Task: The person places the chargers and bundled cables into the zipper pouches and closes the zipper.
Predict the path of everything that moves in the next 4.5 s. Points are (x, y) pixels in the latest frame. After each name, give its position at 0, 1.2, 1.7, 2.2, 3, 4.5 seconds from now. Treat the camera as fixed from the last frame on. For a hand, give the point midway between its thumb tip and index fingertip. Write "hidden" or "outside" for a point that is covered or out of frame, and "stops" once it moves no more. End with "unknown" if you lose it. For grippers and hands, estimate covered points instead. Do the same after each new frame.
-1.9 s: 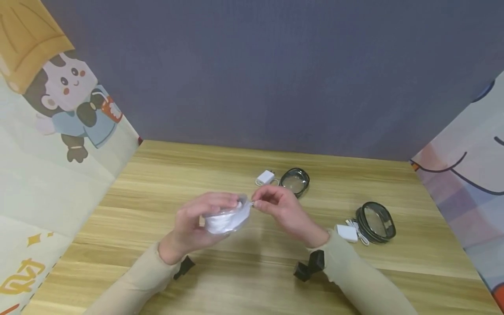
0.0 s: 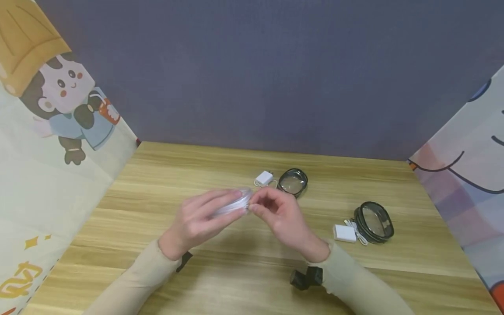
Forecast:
left hand: (242, 211) (233, 215) (233, 218) (235, 214) (237, 217) (243, 212)
right hand: (251, 208) (255, 204) (259, 203) (259, 201) (254, 205) (255, 201)

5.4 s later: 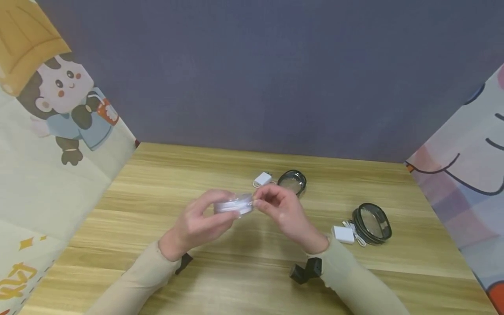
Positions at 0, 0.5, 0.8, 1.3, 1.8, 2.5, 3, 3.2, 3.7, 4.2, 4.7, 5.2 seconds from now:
clear white zipper pouch: (234, 206) (234, 202) (234, 201) (222, 192) (208, 190) (201, 191) (202, 191) (202, 193) stops
left hand: (236, 215) (234, 211) (233, 209) (219, 194) (205, 179) (203, 176) (202, 177) (202, 178) (204, 178) (204, 180) (200, 175) (211, 178)
right hand: (255, 205) (252, 204) (253, 203) (257, 205) (267, 207) (282, 208) (289, 209) (291, 210) (296, 210) (297, 206) (297, 196) (291, 187)

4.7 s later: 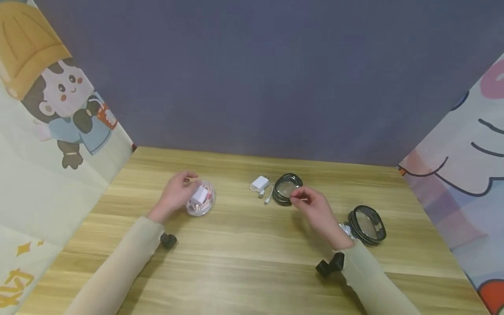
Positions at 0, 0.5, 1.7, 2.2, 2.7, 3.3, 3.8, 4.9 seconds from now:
bundled white cable: (262, 192) (262, 192) (262, 192) (262, 192) (274, 194) (272, 191) stops
left hand: (199, 178) (210, 180) (231, 191) (254, 191) (271, 191) (268, 194) (269, 191) (269, 198)
right hand: (294, 199) (288, 190) (286, 197) (292, 191) (293, 190) (292, 191) (293, 191) (297, 188)

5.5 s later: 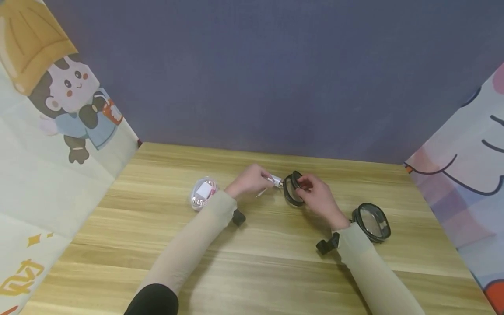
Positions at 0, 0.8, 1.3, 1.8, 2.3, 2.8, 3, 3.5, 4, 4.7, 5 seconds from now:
bundled white cable: (269, 185) (285, 181) (283, 193) (288, 184) (287, 188) (288, 188) (289, 190) (288, 192) (290, 197) stops
left hand: (275, 187) (290, 189) (294, 189) (296, 186) (288, 188) (284, 183) (288, 185) (286, 187) (279, 176) (277, 182) (276, 183)

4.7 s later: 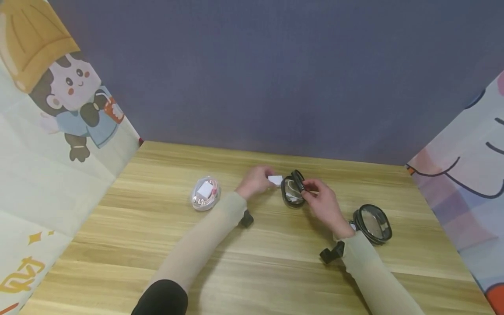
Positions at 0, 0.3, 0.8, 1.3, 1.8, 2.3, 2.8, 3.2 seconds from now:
small white charger: (275, 180) (274, 180) (275, 179) (282, 186) (288, 189) stops
left hand: (278, 182) (277, 183) (278, 183) (284, 190) (290, 191) (291, 189) (286, 184) (283, 180)

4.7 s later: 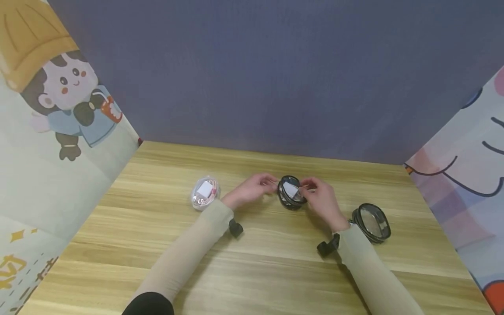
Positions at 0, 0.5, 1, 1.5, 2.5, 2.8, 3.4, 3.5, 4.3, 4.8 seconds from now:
black zipper pouch with clear window: (291, 192) (290, 198) (287, 199) (284, 206) (295, 192) (294, 190) (288, 199) (288, 201) (289, 227) (293, 228)
small white charger: (291, 189) (286, 194) (284, 193) (281, 200) (295, 184) (295, 182) (293, 195) (292, 197) (288, 221) (293, 222)
bundled white cable: (290, 200) (287, 205) (285, 208) (281, 215) (291, 203) (291, 199) hidden hidden hidden hidden
left hand: (279, 185) (276, 191) (276, 187) (272, 193) (280, 202) (291, 212) (296, 213) (296, 212) (282, 211) (277, 211)
right hand: (303, 186) (296, 192) (292, 196) (288, 202) (300, 187) (298, 184) (296, 199) (296, 203) (297, 233) (301, 233)

